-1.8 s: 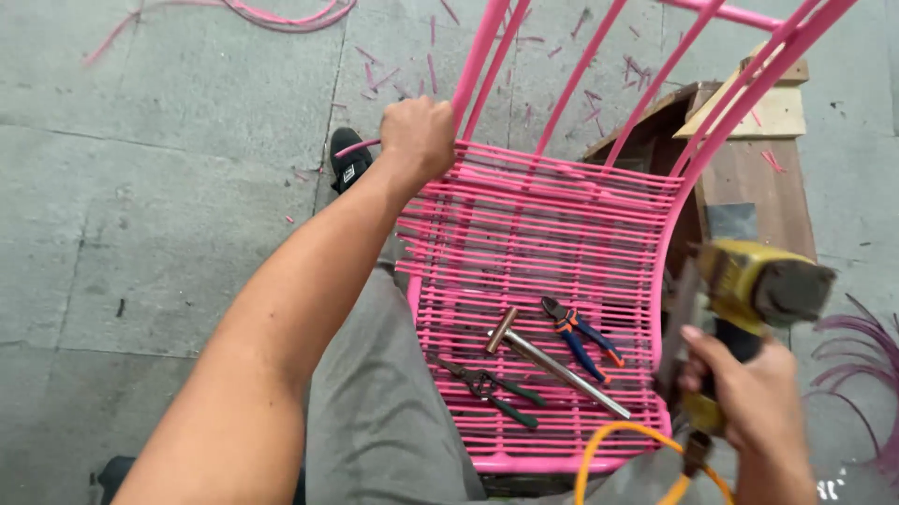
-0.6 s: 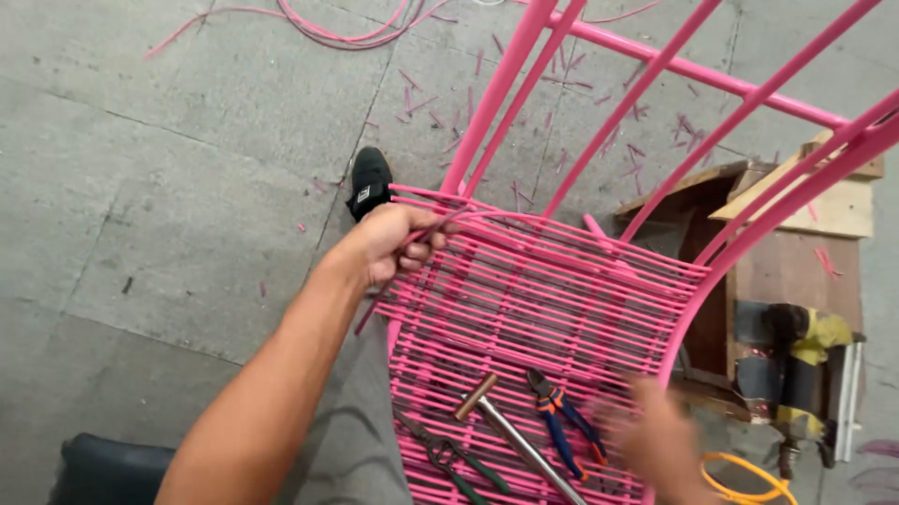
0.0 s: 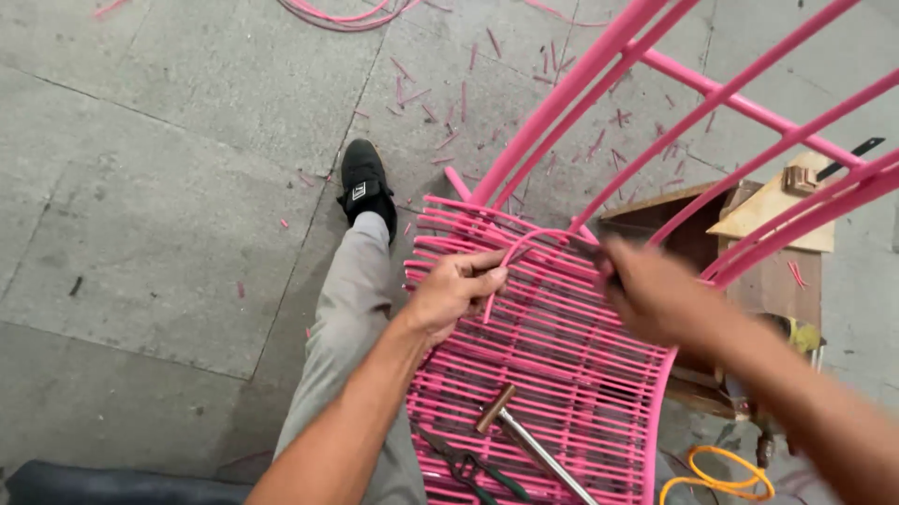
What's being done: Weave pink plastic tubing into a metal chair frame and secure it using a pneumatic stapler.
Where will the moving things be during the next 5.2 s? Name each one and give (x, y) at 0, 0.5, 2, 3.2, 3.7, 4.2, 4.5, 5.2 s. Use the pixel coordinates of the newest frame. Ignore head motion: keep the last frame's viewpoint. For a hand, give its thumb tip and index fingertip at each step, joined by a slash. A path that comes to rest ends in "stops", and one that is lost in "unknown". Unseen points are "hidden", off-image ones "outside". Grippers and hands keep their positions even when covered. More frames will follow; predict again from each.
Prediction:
yellow pneumatic stapler: (794, 351) (794, 351) (794, 351) (794, 351) (794, 351) (794, 351) (794, 351) (812, 361)
blue and orange cutting pliers: (611, 264) (571, 223) (588, 401) stops
short pink and purple plastic strip: (508, 255) (502, 263) (476, 212) (494, 219) (483, 215) (480, 219) (476, 217) (470, 219)
left hand: (502, 272)/(516, 257) (504, 273)/(516, 253) (500, 228)/(499, 219) (518, 244)/(508, 230) (508, 220)/(501, 214) (514, 225)/(498, 218) (506, 222)/(494, 211) (494, 231)/(491, 212)
right hand: (605, 282)/(609, 266) (563, 244)/(555, 222) (532, 297)/(548, 265) (536, 236)/(528, 238) (547, 233)/(547, 232) (536, 229)/(540, 222) (770, 347)/(770, 346) (766, 375)/(793, 402)

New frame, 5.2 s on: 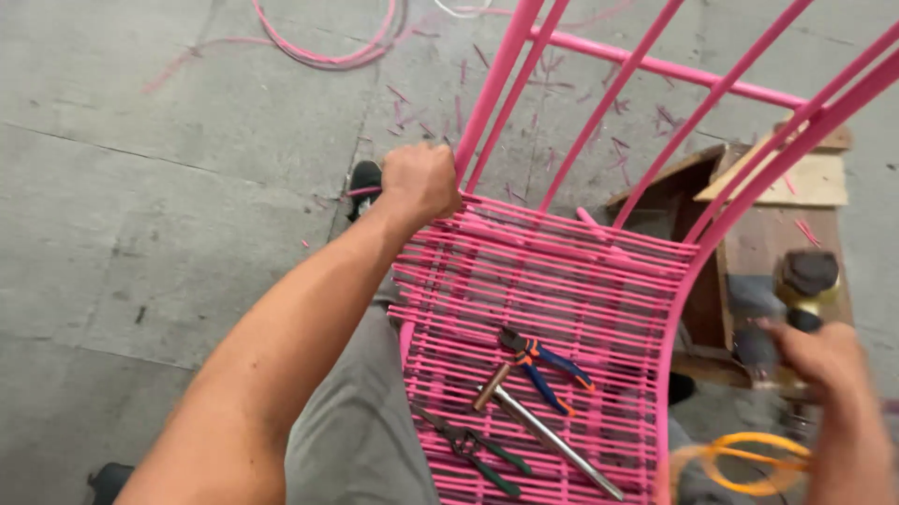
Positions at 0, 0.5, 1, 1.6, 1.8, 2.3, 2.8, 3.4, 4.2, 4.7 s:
yellow pneumatic stapler: (806, 306) (437, 233) (430, 216) (428, 215) (428, 215) (423, 212) (425, 207) (420, 192) (401, 189) (401, 190)
short pink and purple plastic strip: (419, 188) (425, 178) (428, 178) (430, 176) (433, 175) (431, 176) (435, 179) (438, 171) stops
left hand: (442, 196)/(438, 180) (449, 177)/(446, 164) (451, 173)/(450, 161) (455, 174)/(451, 162) (453, 171)/(452, 163) (455, 169)/(454, 157) (457, 164)/(458, 158) stops
right hand: (764, 328)/(798, 355) (456, 255)/(464, 241) (455, 251)/(463, 231) (458, 242)/(462, 231) (462, 244)/(469, 228) (458, 245)/(464, 228) (464, 241)/(470, 225) (508, 252)/(503, 222) (502, 250)/(494, 225) (503, 249)/(496, 230)

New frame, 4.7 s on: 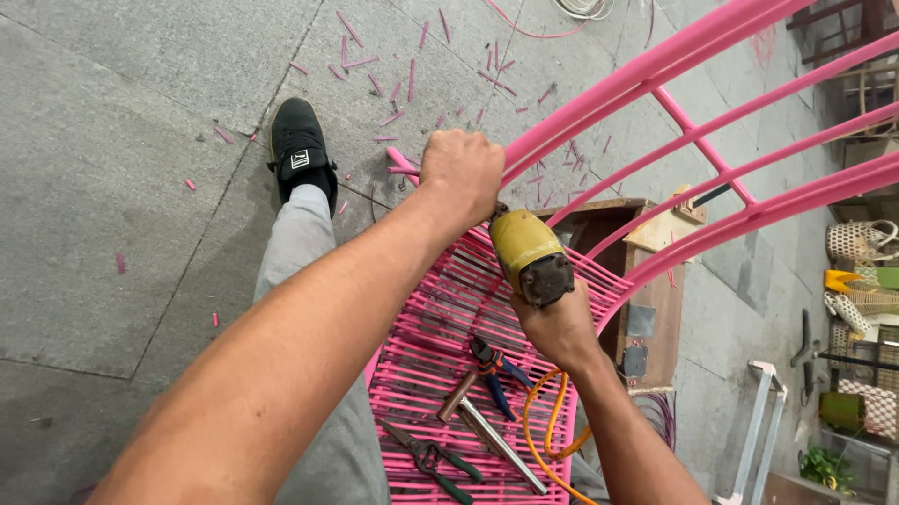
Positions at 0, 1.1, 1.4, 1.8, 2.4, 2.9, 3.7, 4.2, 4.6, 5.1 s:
yellow pneumatic stapler: (530, 261) (514, 263) (515, 302) (584, 440) (580, 468) outside outside outside (673, 371) (707, 407)
short pink and purple plastic strip: (457, 180) (451, 181) (444, 179) (443, 177) (100, 264) (313, 454) (348, 498) outside (295, 471) (290, 481)
left hand: (477, 182)/(479, 175) (477, 181)/(479, 172) (471, 180)/(474, 172) (472, 182)/(471, 170) (162, 269)/(113, 292) (353, 457)/(336, 419) (431, 476)/(409, 453) (410, 474)/(380, 465) (359, 428)/(338, 411) (352, 434)/(338, 415)
right hand: (517, 295)/(515, 274) (514, 292)/(508, 267) (519, 331)/(529, 269) (589, 475)/(597, 419) (568, 502)/(594, 448) outside/(571, 482) outside outside/(619, 483) (638, 371)/(661, 343) (633, 318)/(641, 287)

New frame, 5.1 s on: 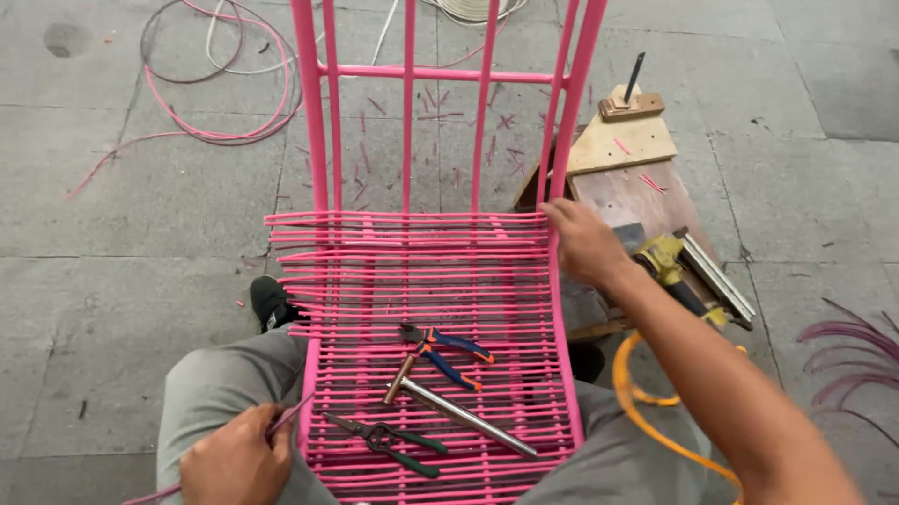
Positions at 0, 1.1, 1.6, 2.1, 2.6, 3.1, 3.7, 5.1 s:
blue and orange cutting pliers: (442, 351) (442, 351) (425, 344) (444, 390) stops
steel-handled hammer: (457, 412) (457, 412) (415, 367) (436, 421) (436, 421) (436, 421) (433, 438) (428, 441)
short pink and purple plastic strip: (236, 457) (244, 448) (251, 429) (282, 442) (317, 415) (309, 413) (290, 403) (437, 304)
left hand: (286, 422)/(275, 411) (289, 410)/(281, 405) (301, 394)/(298, 388) (337, 400)/(331, 398) (365, 389)/(355, 389) (364, 392)/(351, 392) (336, 389)/(335, 375) (466, 306)/(483, 295)
right hand: (566, 236)/(545, 205) (451, 263)/(471, 218) (430, 347)/(445, 305) (461, 318)/(459, 293) (489, 277)/(478, 246) (455, 319)/(463, 277) (461, 410)/(465, 363) (503, 386)/(501, 363)

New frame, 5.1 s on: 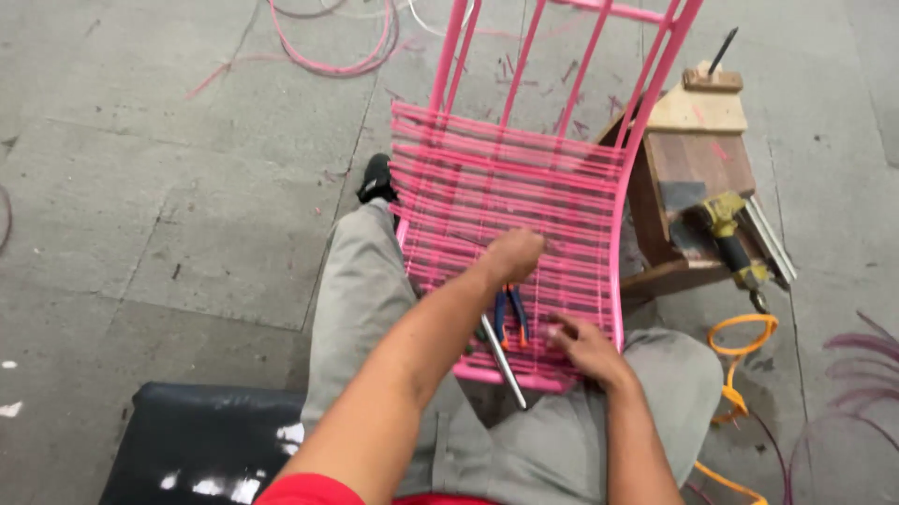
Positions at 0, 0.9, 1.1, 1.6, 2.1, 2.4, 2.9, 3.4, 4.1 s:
short pink and purple plastic strip: (499, 252) (511, 284) (503, 279) (529, 273) (548, 278) (548, 275) (546, 274) (543, 273) (539, 267)
left hand: (526, 258)/(542, 252) (390, 258)/(377, 253) (400, 258)/(385, 247) (518, 216)/(531, 190) (573, 181)/(567, 177) (576, 174)/(570, 169) (569, 177)/(568, 176) (558, 196)/(560, 168) (348, 212)/(360, 215)
right hand: (548, 332)/(547, 317) (546, 308)/(553, 280) (543, 298)/(548, 294) (550, 301)/(559, 298) (560, 293)/(574, 290) (570, 291)/(579, 291) unknown

